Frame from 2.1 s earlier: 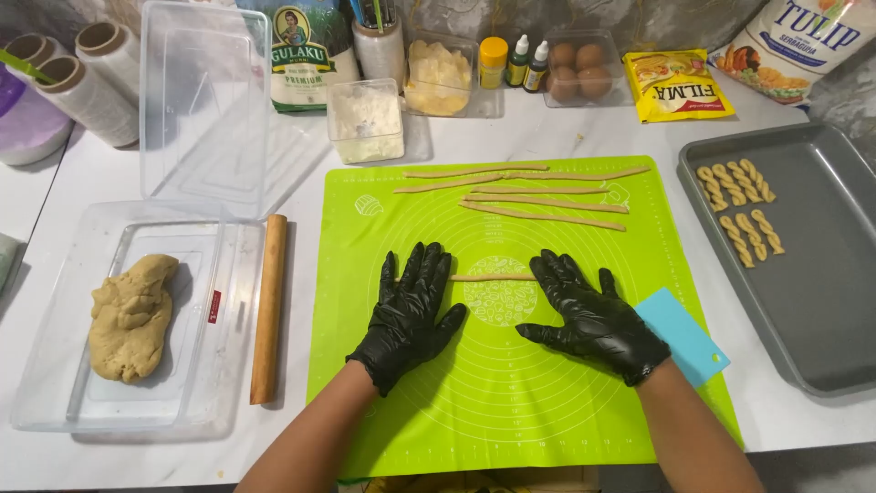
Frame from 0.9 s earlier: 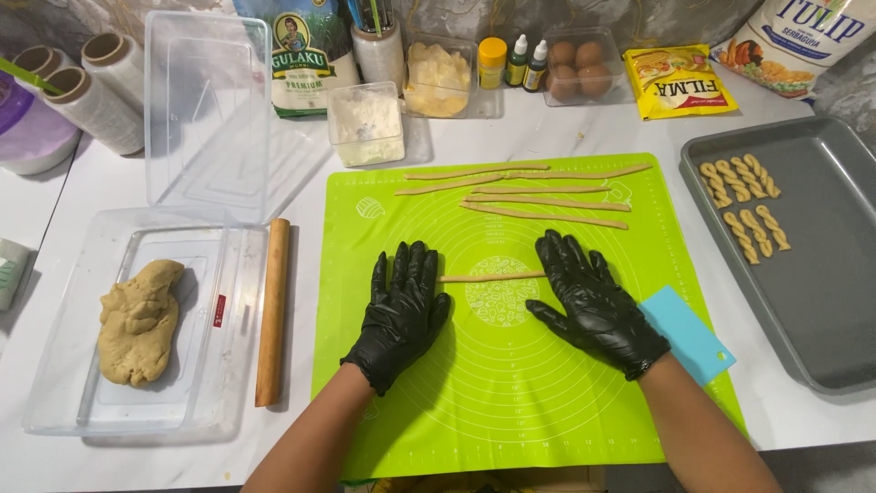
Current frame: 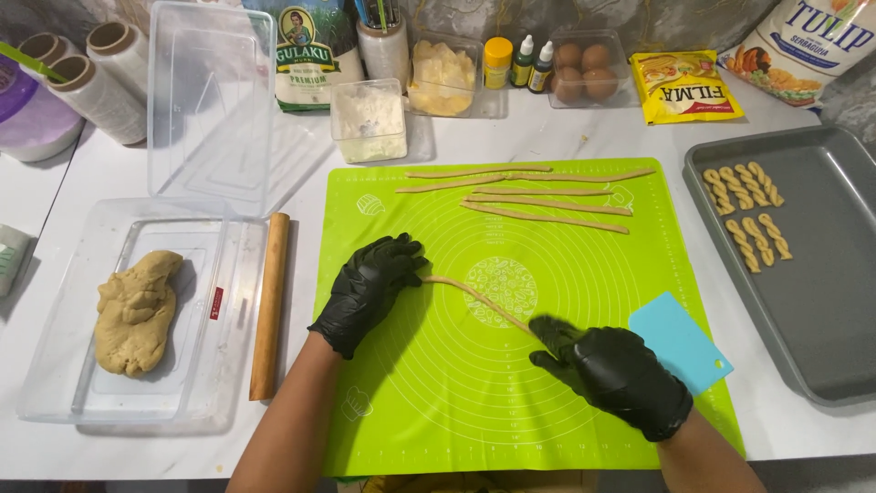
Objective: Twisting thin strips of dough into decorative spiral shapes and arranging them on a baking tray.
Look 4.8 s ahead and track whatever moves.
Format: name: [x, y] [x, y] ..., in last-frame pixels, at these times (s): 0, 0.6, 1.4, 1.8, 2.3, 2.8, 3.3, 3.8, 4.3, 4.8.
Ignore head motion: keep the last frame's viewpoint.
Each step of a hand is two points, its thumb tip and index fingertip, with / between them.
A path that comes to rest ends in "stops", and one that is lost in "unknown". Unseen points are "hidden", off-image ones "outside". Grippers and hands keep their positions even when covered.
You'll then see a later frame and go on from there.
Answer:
thin dough strip: [479, 296] [481, 308] [480, 267] [480, 285] [476, 291] [476, 291] [475, 259] [473, 272] [473, 278] [471, 283]
left hand: [419, 279]/[425, 263] [422, 281]/[425, 272] [409, 267]/[414, 234] [402, 261]/[415, 235] [407, 261]/[417, 237] [411, 250]/[414, 248] [387, 269]/[405, 235] [394, 257]/[401, 239] stops
right hand: [540, 364]/[530, 321] [536, 368]/[531, 309] [539, 347]/[533, 293] [537, 373]/[525, 342] [533, 431]/[502, 385] [530, 355]/[536, 350] [550, 322]/[531, 274] [548, 337]/[546, 294] [533, 353]/[527, 315] [523, 369]/[519, 335]

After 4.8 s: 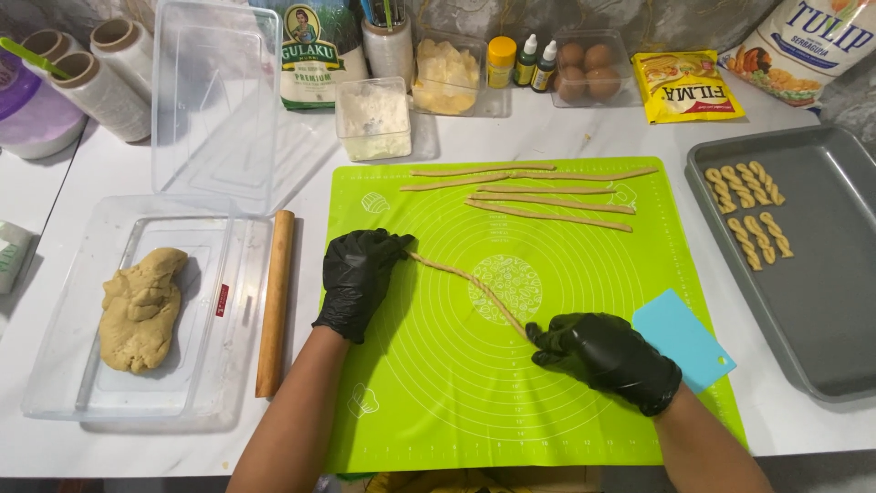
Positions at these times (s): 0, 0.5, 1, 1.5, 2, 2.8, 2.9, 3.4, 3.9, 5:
thin dough strip: [478, 282] [481, 291] [472, 291] [492, 302] [493, 271] [523, 286] [522, 283] [515, 287] [489, 286] [489, 291]
left hand: [400, 258]/[409, 239] [403, 255]/[411, 243] [398, 242]/[406, 231] [486, 243]/[492, 228] [509, 237]/[509, 222] [519, 266]/[541, 256] [521, 274]/[545, 267] [496, 308]/[518, 291] [482, 291]/[480, 283] [472, 305]/[465, 294]
right hand: [529, 368]/[525, 334] [532, 363]/[552, 349] [547, 318]/[543, 305] [541, 258]/[525, 237] [516, 250]/[511, 223] [530, 263]/[516, 235] [527, 269]/[514, 246] [530, 265]/[515, 245] [507, 289]/[500, 276] [511, 293]/[502, 282]

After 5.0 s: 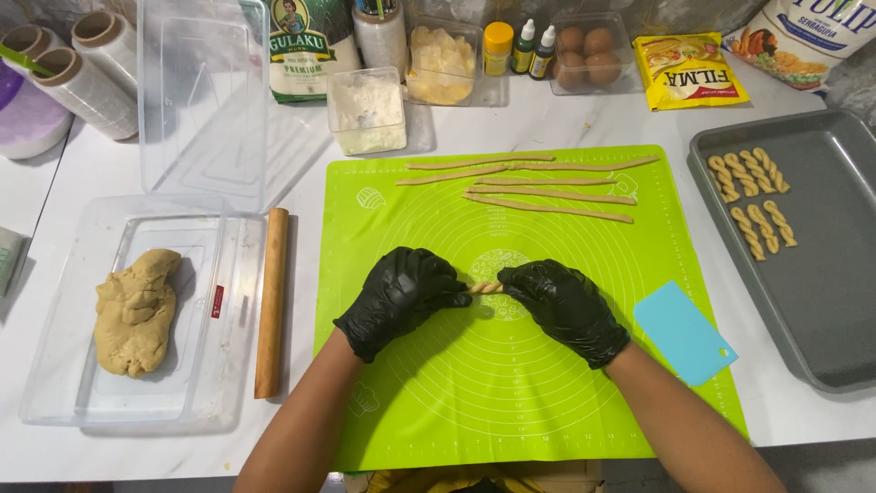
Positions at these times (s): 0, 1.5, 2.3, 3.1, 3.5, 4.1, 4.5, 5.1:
thin dough strip: [486, 288] [477, 288] [474, 286] [501, 283] [499, 287] [479, 288] [468, 289] [452, 290]
blue plastic dough scraper: [684, 333] [684, 333] [684, 333] [664, 322] [664, 336] [502, 274] [481, 249] [581, 266]
left hand: [469, 302]/[462, 290] [445, 285]/[447, 268] [442, 297]/[438, 278] [485, 304]/[495, 276] [477, 299]/[502, 277] [473, 287]/[469, 267] [467, 286]/[462, 250] [426, 278]/[421, 269]
right hand: [509, 289]/[499, 278] [508, 296]/[506, 284] [516, 281]/[506, 270] [634, 347]/[682, 298] [636, 366]/[690, 323] [506, 303]/[507, 240] [472, 283]/[471, 239] [570, 276]/[586, 217]

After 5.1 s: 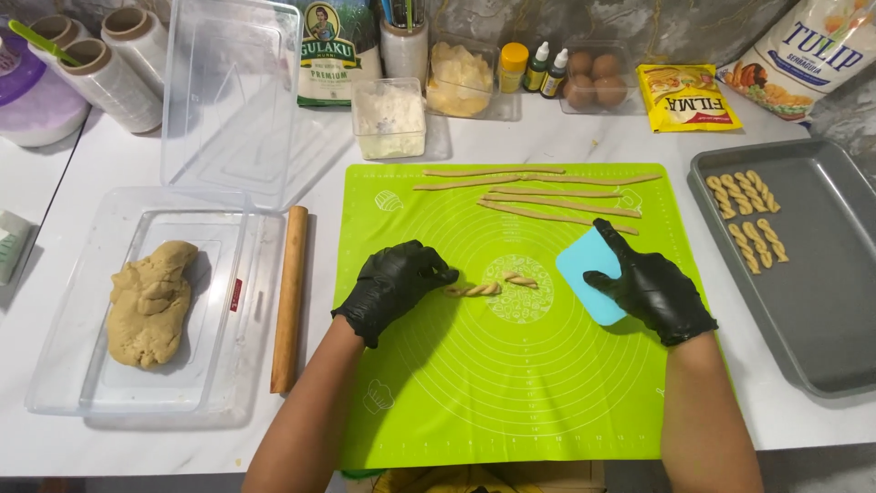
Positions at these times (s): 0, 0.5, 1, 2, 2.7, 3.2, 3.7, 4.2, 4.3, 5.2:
thin dough strip: [474, 290] [469, 290] [482, 295] [823, 242] [785, 230] [792, 231] stops
blue plastic dough scraper: [594, 273] [604, 285] [604, 285] [604, 285] [604, 285] [604, 285] [604, 285] [604, 285] [604, 285] [748, 246]
left hand: [449, 278]/[444, 270] [460, 298]/[458, 287] [464, 277]/[467, 268] [465, 262]/[473, 255] [466, 259]/[474, 255] [466, 262]/[475, 256] [470, 260]/[476, 256] [471, 261]/[476, 259] stops
right hand: [589, 279]/[603, 226] [484, 293]/[471, 267] [483, 299]/[469, 266] [832, 249]/[828, 222] [801, 237]/[786, 218] [817, 249]/[796, 219] [821, 257]/[808, 222] [795, 241]/[793, 238] [714, 252]/[726, 231] [792, 258]/[777, 233]

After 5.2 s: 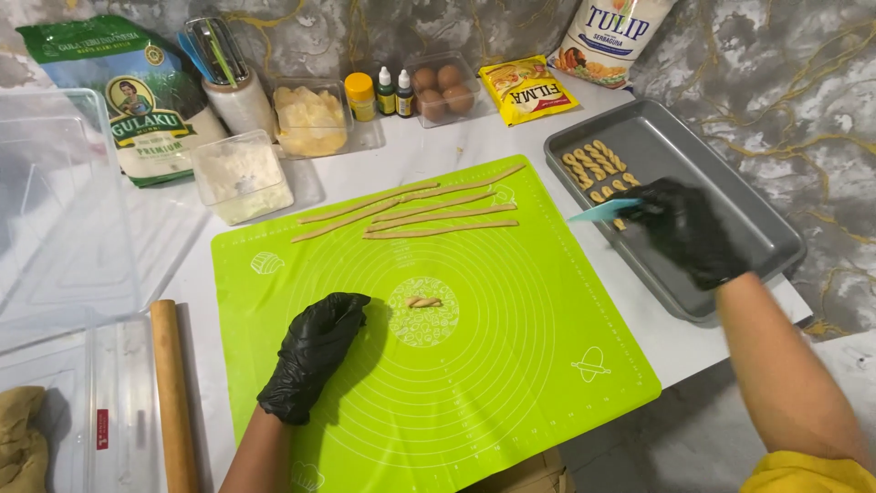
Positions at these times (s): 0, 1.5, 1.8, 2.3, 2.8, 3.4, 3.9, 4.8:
blue plastic dough scraper: [605, 211] [672, 197] [689, 216] [505, 289] [401, 336] [455, 292] [510, 305] [498, 287]
left hand: [356, 309]/[363, 303] [357, 308]/[364, 300] [356, 310]/[364, 301] [363, 312]/[364, 303] [367, 316]/[366, 304] [438, 331]/[428, 289] [329, 319]/[341, 308] [61, 403]/outside
right hand: [635, 215]/[617, 196] [712, 201]/[684, 185] [702, 212]/[700, 199] [517, 297]/[508, 265] [426, 330]/[417, 304] [472, 286]/[469, 273] [519, 256]/[511, 215] [525, 250]/[522, 214]

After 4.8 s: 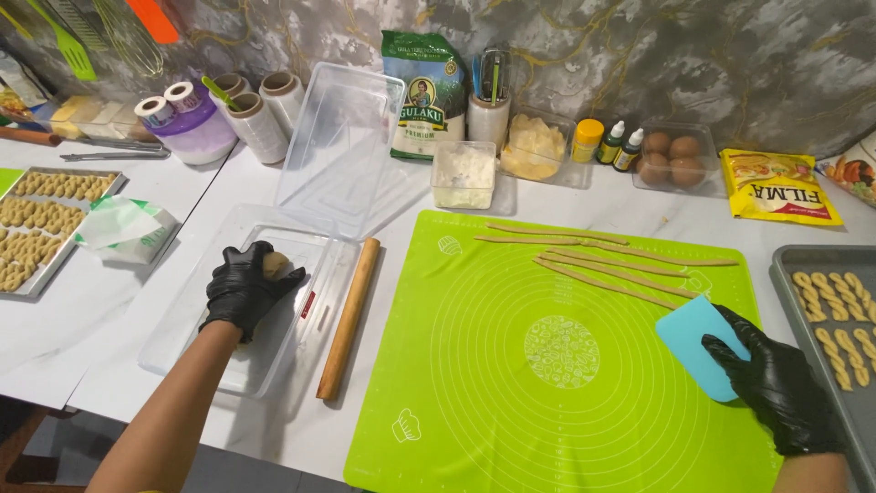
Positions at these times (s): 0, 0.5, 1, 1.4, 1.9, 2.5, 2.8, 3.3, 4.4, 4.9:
blue plastic dough scraper: [702, 346] [708, 337] [716, 351] [763, 392] stops
thin dough strip: [608, 286] [608, 286] [608, 286] [608, 286] [617, 287] [582, 239] [569, 228] [624, 315] [337, 253] hidden
left hand: [305, 273]/[271, 264] [288, 270]/[287, 274] [273, 259]/[275, 257] [292, 258]/[253, 226] [482, 322]/[489, 289] [495, 288]/[532, 303] [475, 274]/[516, 288] [506, 293]/[508, 278] [356, 241]/[359, 231] [311, 279]/[260, 231]
right hand: [709, 344]/[721, 306] [718, 350]/[734, 315] [733, 354]/[745, 329] [737, 339]/[741, 321] [694, 314]/[700, 308] [617, 214]/[627, 196] [614, 214]/[627, 195] [644, 308]/[648, 295] [602, 333]/[591, 315] [598, 331]/[582, 316]

